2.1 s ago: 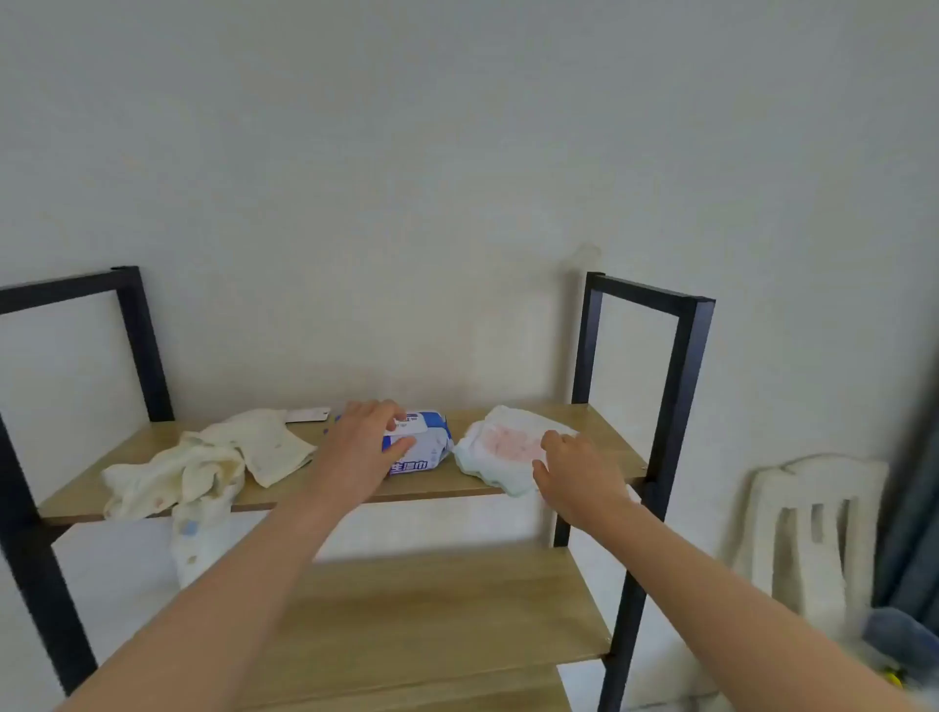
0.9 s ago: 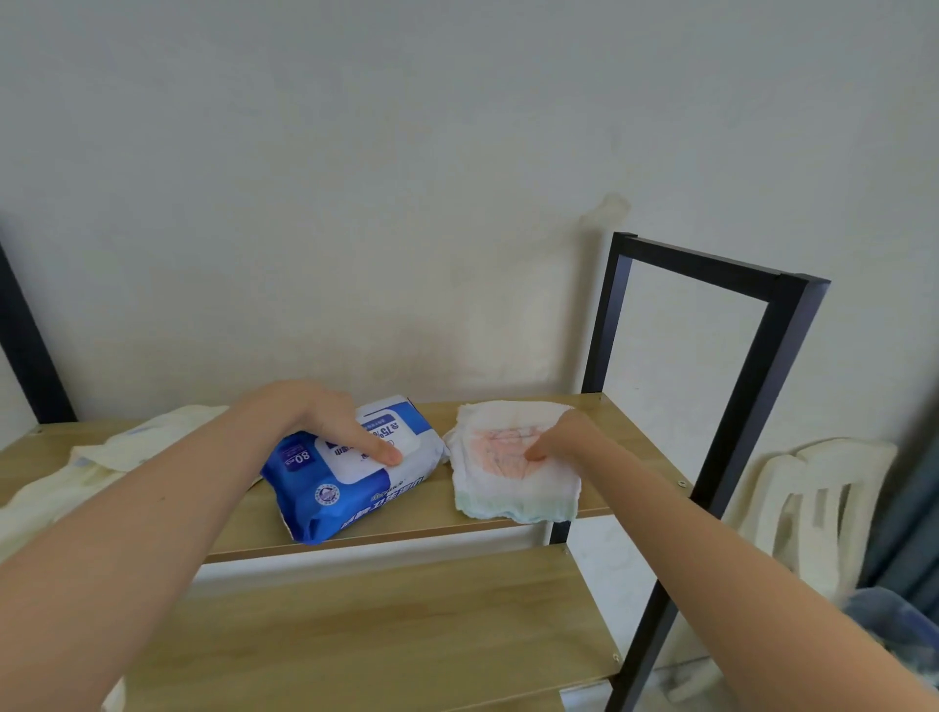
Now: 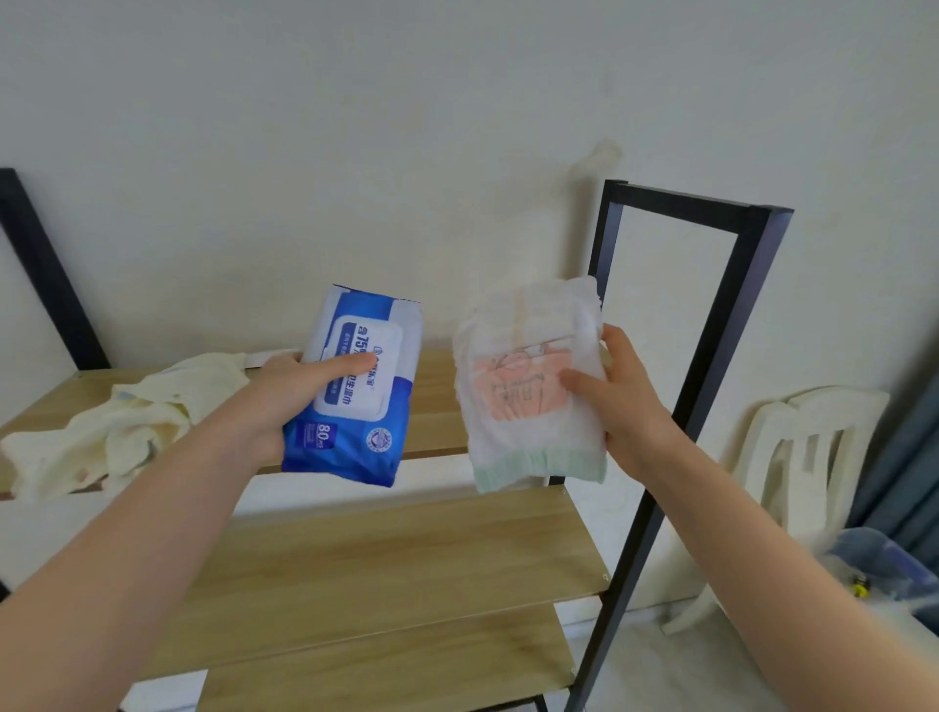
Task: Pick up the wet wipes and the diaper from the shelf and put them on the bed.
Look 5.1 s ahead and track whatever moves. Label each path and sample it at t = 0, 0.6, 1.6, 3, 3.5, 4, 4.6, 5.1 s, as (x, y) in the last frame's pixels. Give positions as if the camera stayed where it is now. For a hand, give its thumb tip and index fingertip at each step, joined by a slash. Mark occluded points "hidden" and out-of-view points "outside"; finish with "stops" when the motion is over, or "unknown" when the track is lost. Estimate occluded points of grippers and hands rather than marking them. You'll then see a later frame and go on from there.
blue and white wet wipes pack: (354, 385) (420, 626) hidden hidden hidden hidden hidden hidden
white diaper with pink print: (530, 385) (559, 565) outside hidden hidden hidden hidden hidden
left hand: (380, 369)/(365, 366) (443, 613)/(371, 574) unknown
right hand: (561, 371)/(571, 334) (583, 533)/(582, 484) outside unknown

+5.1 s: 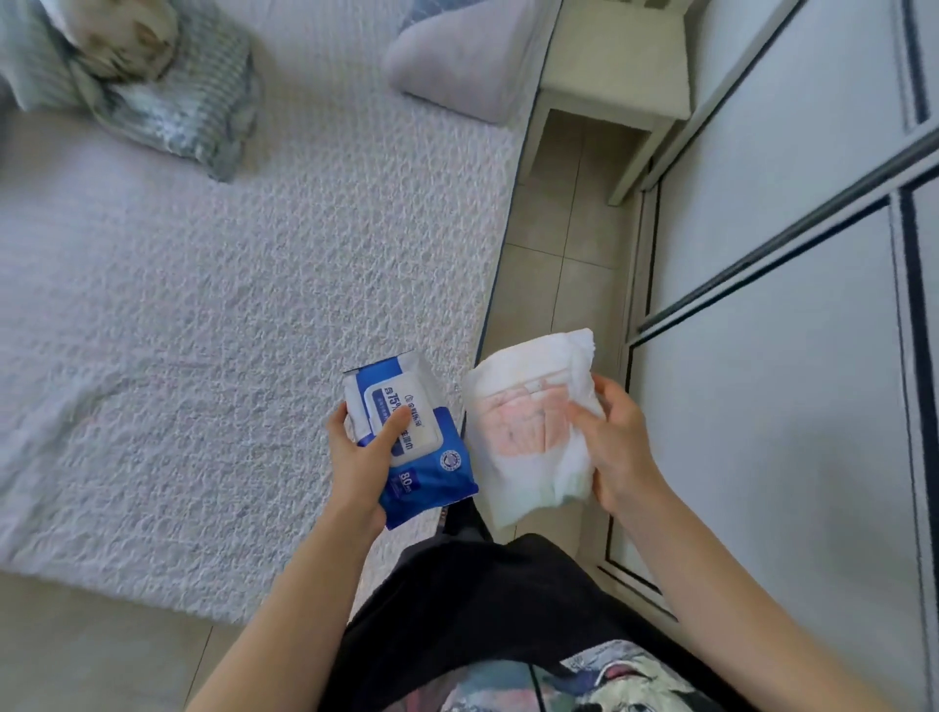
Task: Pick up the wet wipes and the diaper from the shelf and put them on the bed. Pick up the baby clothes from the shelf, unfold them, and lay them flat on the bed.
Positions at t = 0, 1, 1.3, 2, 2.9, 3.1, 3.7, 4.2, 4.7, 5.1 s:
blue and white wet wipes pack: (409, 437) (383, 256) (360, 269) (317, 300) (291, 254) (304, 254) (312, 259) stops
white diaper with pink print: (531, 424) (441, 144) (407, 160) (333, 217) (321, 202) (329, 198) (346, 194) stops
left hand: (404, 409)/(359, 402) (362, 227)/(334, 271) (337, 245)/(334, 281) (295, 278)/(294, 314) (278, 236)/(271, 264) (292, 238)/(281, 268) (301, 244)/(293, 268) (303, 262)/(296, 271) (322, 232)/(319, 236) (403, 321)/(399, 324)
right hand: (559, 399)/(568, 376) (441, 144)/(429, 136) (407, 153)/(393, 149) (331, 209)/(328, 206) (325, 191)/(323, 186) (332, 185)/(332, 180) (350, 177)/(351, 171) (355, 166)/(348, 149) (359, 161)/(349, 161) (401, 239)/(383, 243)

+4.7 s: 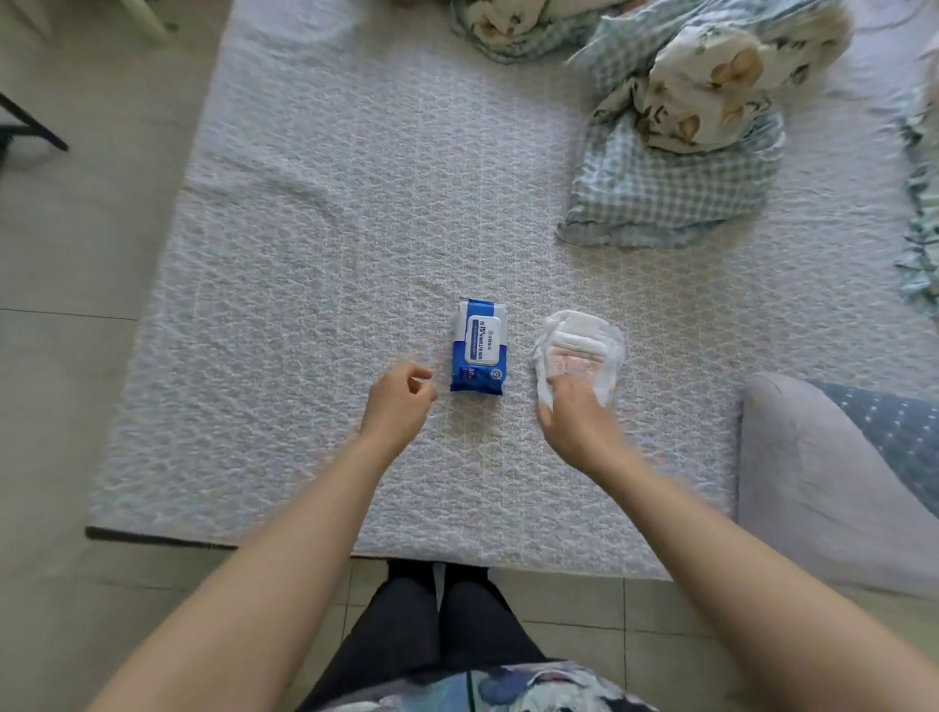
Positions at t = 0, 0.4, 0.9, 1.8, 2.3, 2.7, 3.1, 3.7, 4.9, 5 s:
left hand: (427, 382)/(430, 376) (312, 507)/(319, 499) outside/(25, 684) outside outside outside outside outside outside outside
right hand: (543, 401)/(551, 384) (426, 483)/(428, 456) (168, 631)/(167, 591) outside outside outside outside outside outside outside

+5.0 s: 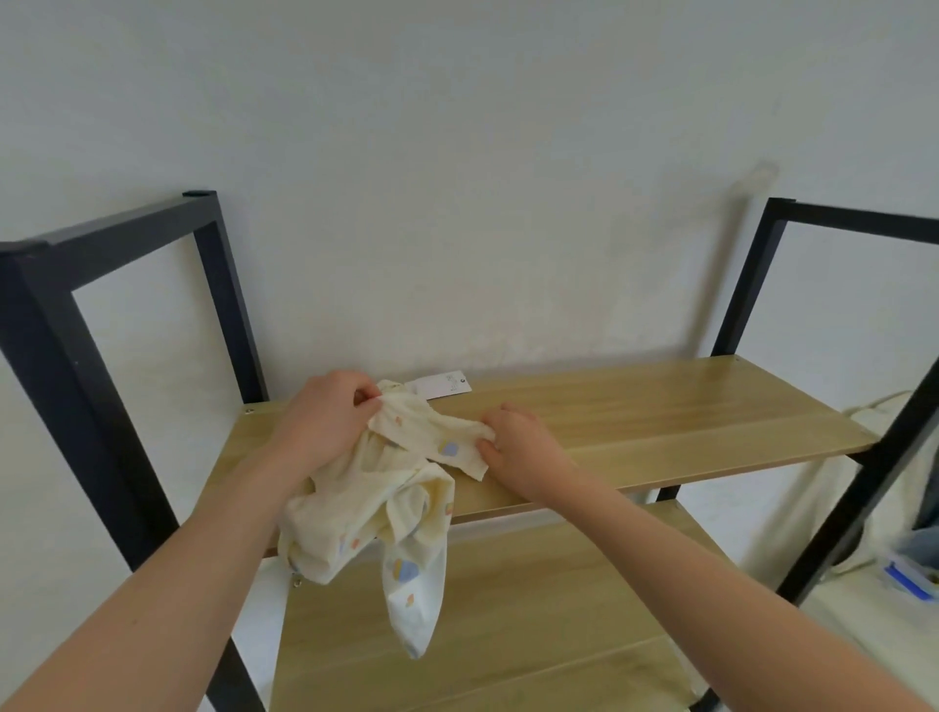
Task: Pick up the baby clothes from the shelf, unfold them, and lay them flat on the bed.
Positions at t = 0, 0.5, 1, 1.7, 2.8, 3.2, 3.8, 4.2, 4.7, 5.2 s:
cream patterned baby romper: (384, 489) (413, 499) (513, 582) outside outside outside outside outside outside hidden
left hand: (378, 398)/(382, 402) (444, 336)/(447, 349) (554, 413)/(532, 431) (751, 554)/(741, 560) (732, 644)/(739, 643) (660, 675)/(668, 661) outside outside unknown
right hand: (483, 437)/(490, 445) (563, 347)/(550, 348) (642, 340)/(643, 339) (775, 619)/(774, 562) outside outside outside outside outside unknown

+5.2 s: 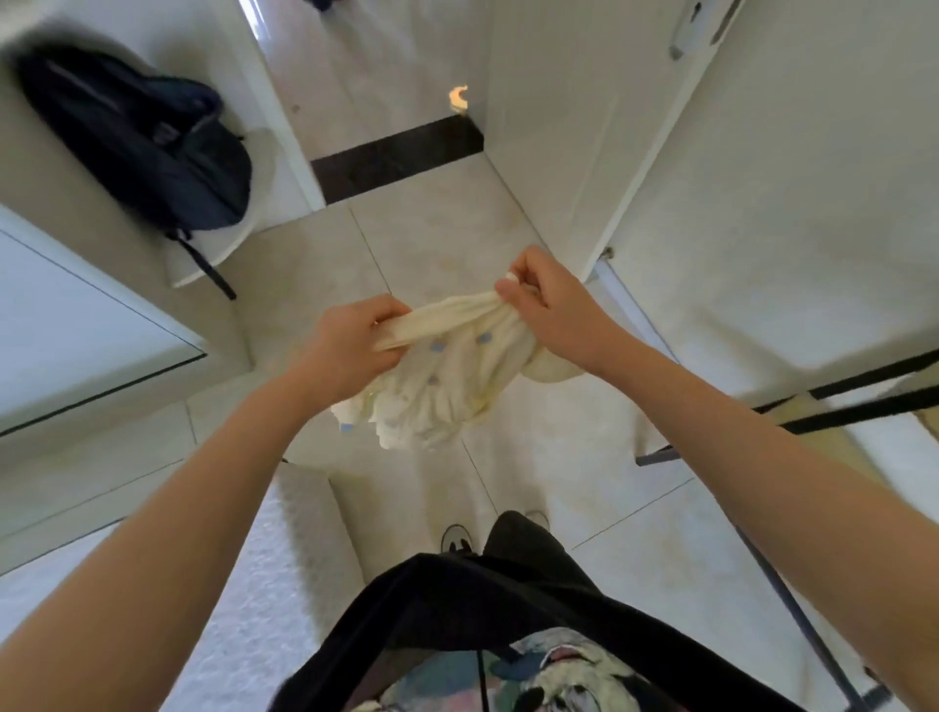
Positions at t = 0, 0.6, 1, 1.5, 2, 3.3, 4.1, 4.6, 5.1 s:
cream patterned baby romper: (445, 367) (277, 239) (154, 268) outside outside outside outside outside outside
left hand: (407, 348)/(415, 323) (216, 254)/(217, 256) (70, 300)/(80, 310) outside outside outside outside outside outside
right hand: (500, 280)/(516, 290) (296, 180)/(319, 180) (148, 204)/(154, 194) outside outside outside outside outside outside

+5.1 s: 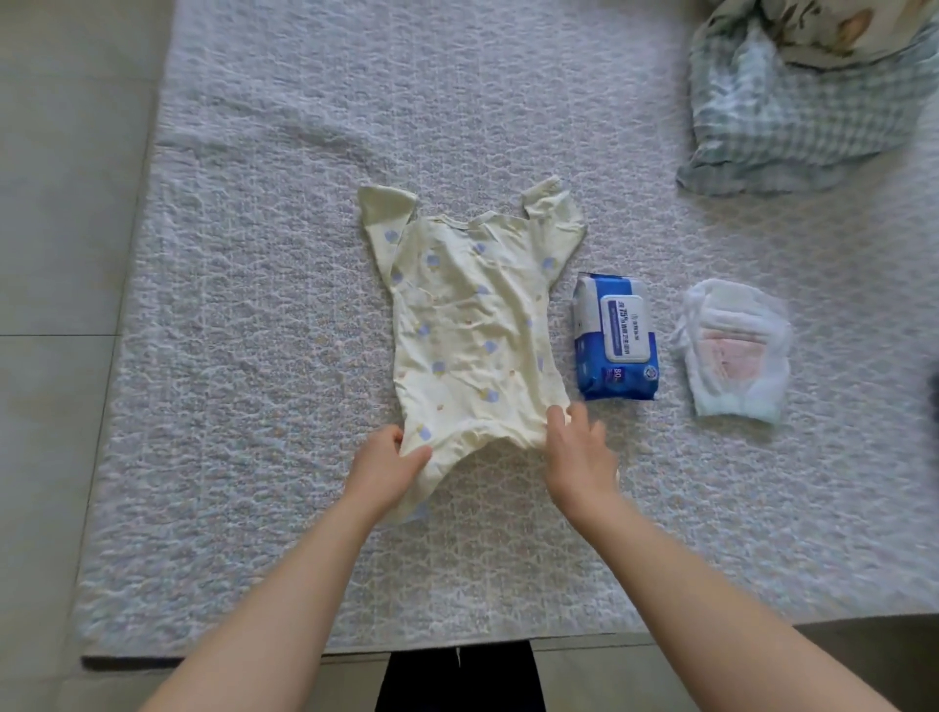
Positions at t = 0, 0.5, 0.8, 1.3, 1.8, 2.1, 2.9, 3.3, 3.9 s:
cream patterned baby romper: (472, 335) (473, 355) (471, 350) (474, 352) (485, 349) (489, 344) (450, 351) (418, 330) (425, 294)
left hand: (429, 448)/(415, 448) (421, 515)/(407, 498) (405, 471)/(390, 433) (470, 353)/(469, 334) (509, 257)/(508, 252) (518, 189)/(507, 224) (447, 237)/(445, 249) (413, 127)/(368, 198) (270, 319)/(265, 316)
right hand: (572, 461)/(557, 426) (551, 504)/(563, 483) (535, 435)/(570, 425) (526, 350)/(548, 345) (538, 280)/(543, 286) (514, 277)/(502, 251) (446, 281)/(423, 207) (471, 209)/(466, 201) (566, 143)/(603, 182)

